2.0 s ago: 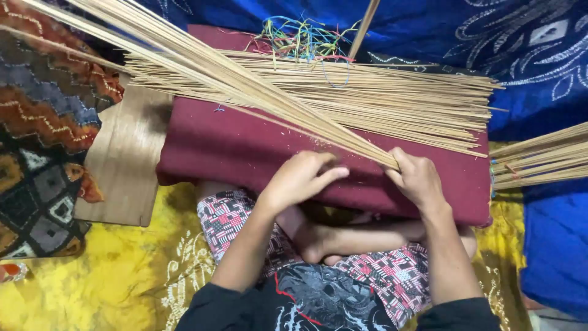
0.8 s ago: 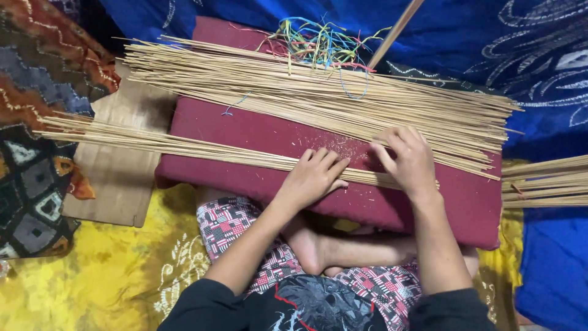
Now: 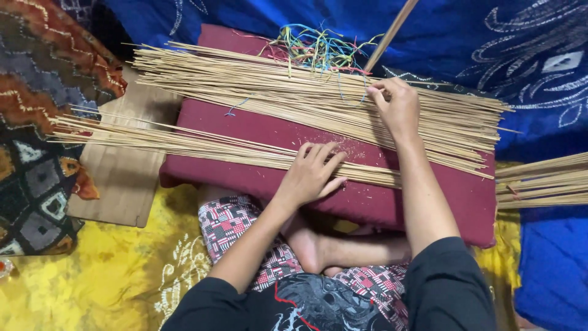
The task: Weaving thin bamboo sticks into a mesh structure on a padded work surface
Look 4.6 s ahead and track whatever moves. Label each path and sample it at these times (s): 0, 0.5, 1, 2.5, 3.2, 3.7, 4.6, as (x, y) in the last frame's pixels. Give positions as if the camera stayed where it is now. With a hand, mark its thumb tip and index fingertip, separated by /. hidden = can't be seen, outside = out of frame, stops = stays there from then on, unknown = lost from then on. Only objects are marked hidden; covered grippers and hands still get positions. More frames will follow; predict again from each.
small bundle of bamboo sticks: (243, 154) (244, 154) (244, 153) (244, 158) (242, 151) (243, 156) (255, 158)
blue tying string: (362, 97) (358, 101) (366, 105) (412, 205) (370, 161) (375, 164) (456, 158)
left hand: (347, 178)/(344, 152) (344, 175)/(342, 151) (344, 172)/(340, 148) (365, 242)/(364, 238) (338, 179)/(336, 159) (338, 171)/(335, 169) (355, 187)/(345, 173)
right hand: (368, 92)/(371, 91) (385, 67)/(383, 73) (380, 76)/(378, 77) (368, 255)/(364, 217) (376, 164)/(380, 168) (380, 169)/(385, 173) (463, 168)/(446, 178)

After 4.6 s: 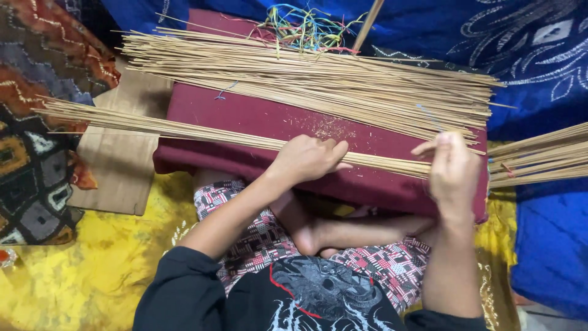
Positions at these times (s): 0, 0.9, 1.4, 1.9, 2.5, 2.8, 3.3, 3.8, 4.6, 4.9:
small bundle of bamboo sticks: (246, 140) (277, 152) (274, 148) (276, 155) (273, 152) (257, 158) (238, 150) (242, 147) (235, 146) (240, 149)
blue tying string: (434, 120) (404, 146) (390, 158) (387, 169) (375, 182) (370, 188) (371, 174) (377, 180) (363, 170) (369, 182)
left hand: (344, 162)/(334, 150) (356, 175)/(347, 159) (351, 171)/(355, 154) (367, 180)/(373, 148) (362, 186)/(369, 156) (362, 183)/(379, 165) (352, 171)/(369, 158) (357, 174)/(374, 158) (355, 159)/(367, 145) (358, 185)/(370, 176)
right hand: (447, 136)/(432, 148) (389, 161)/(382, 157) (388, 182)/(375, 159) (384, 179)/(375, 169) (387, 177)/(373, 174) (378, 178)/(371, 170) (409, 179)/(405, 182) (404, 182)/(396, 189) (368, 210)/(363, 208) (389, 163)/(387, 163)

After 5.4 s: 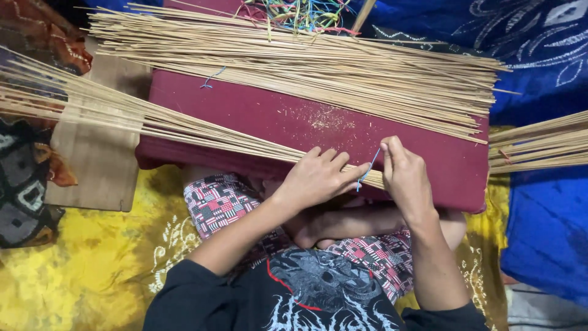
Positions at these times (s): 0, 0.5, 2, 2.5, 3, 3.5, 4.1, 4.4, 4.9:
small bundle of bamboo sticks: (211, 134) (209, 137) (236, 138) (242, 133) (216, 116) (238, 120) (214, 103) (215, 106) (209, 106)
blue tying string: (367, 172) (371, 169) (377, 180) (382, 198) (365, 175) (374, 178) (354, 157) (352, 159) (353, 162)
left hand: (360, 182)/(366, 164) (358, 185)/(362, 175) (370, 180)/(375, 169) (368, 205)/(374, 196) (359, 167)/(364, 159) (368, 178)/(373, 169) (342, 157)/(346, 154) (346, 157)/(344, 159) (344, 164)/(350, 160)
right hand: (386, 146)/(383, 149) (381, 152)/(377, 156) (375, 188)/(365, 186) (407, 171)/(405, 175) (375, 196)/(372, 200) (372, 181)/(364, 203) (360, 175)/(359, 173) (352, 175)/(352, 174) (355, 171)/(357, 173)

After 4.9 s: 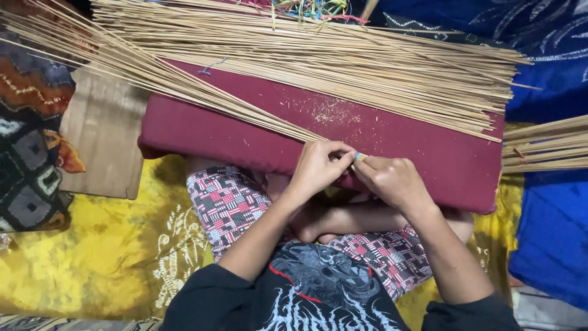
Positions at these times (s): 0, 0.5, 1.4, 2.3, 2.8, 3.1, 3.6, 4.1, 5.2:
blue tying string: (357, 157) (356, 158) (354, 155) (354, 153) (351, 147) (352, 147) (353, 146) (354, 147) (354, 156)
left hand: (348, 159)/(354, 154) (350, 157)/(357, 154) (347, 161)/(351, 158) (350, 158)/(351, 154) (348, 154)/(350, 152) (350, 153)/(348, 151) (346, 154)/(345, 154) (350, 153)/(345, 151) (337, 166)/(338, 162)
right hand: (359, 166)/(361, 168) (358, 158)/(361, 159) (356, 152)/(355, 153) (357, 149)/(356, 151) (358, 156)/(362, 138) (358, 150)/(363, 149) (357, 156)/(357, 150) (357, 151)/(358, 151) (371, 143)/(360, 139)

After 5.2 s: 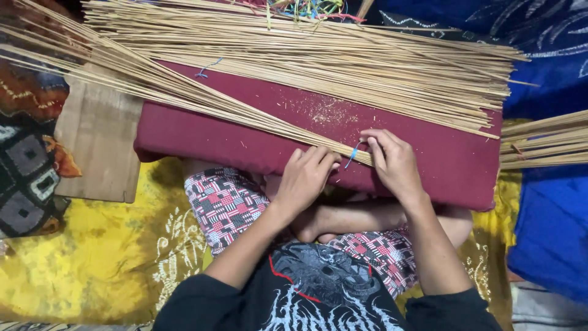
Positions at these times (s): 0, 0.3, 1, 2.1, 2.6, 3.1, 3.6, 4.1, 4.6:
small bundle of bamboo sticks: (210, 103) (204, 97) (329, 30) hidden outside outside outside outside outside
blue tying string: (354, 154) (353, 154) (365, 122) hidden hidden (503, 160) stops
left hand: (337, 164)/(338, 160) (311, 173)/(318, 168) (362, 56)/(369, 40) (476, 57)/(504, 42) outside outside (543, 134)/(539, 112) (230, 111)/(226, 99) (249, 65)/(252, 49)
right hand: (371, 141)/(359, 137) (352, 163)/(350, 137) (361, 128)/(355, 106) (456, 128)/(486, 50) outside outside (525, 102)/(581, 97) (411, 109)/(420, 91) (382, 94)/(392, 81)

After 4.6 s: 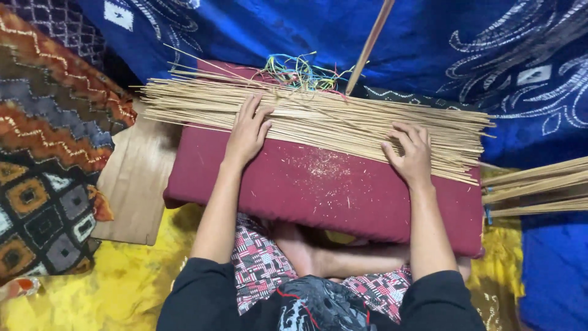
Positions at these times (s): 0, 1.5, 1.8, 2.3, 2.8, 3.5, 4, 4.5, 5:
single thin bamboo stick: hidden (242, 183) (246, 183) (224, 189) (256, 186) (256, 185) (241, 186) (228, 185) (226, 183)
left hand: (270, 123)/(273, 111) (313, 199)/(312, 196) (339, 203)/(338, 201) (347, 210)/(346, 208) (364, 219)/(356, 217) (366, 219)/(356, 218) (350, 208)/(343, 207) (337, 202)/(332, 198) (324, 200)/(320, 198)
right hand: (380, 144)/(388, 133) (386, 215)/(383, 211) (380, 214)/(378, 211) (392, 224)/(389, 222) (397, 227)/(392, 227) (389, 223)/(382, 224) (408, 217)/(405, 216) (402, 212)/(400, 210) (396, 220)/(391, 215)

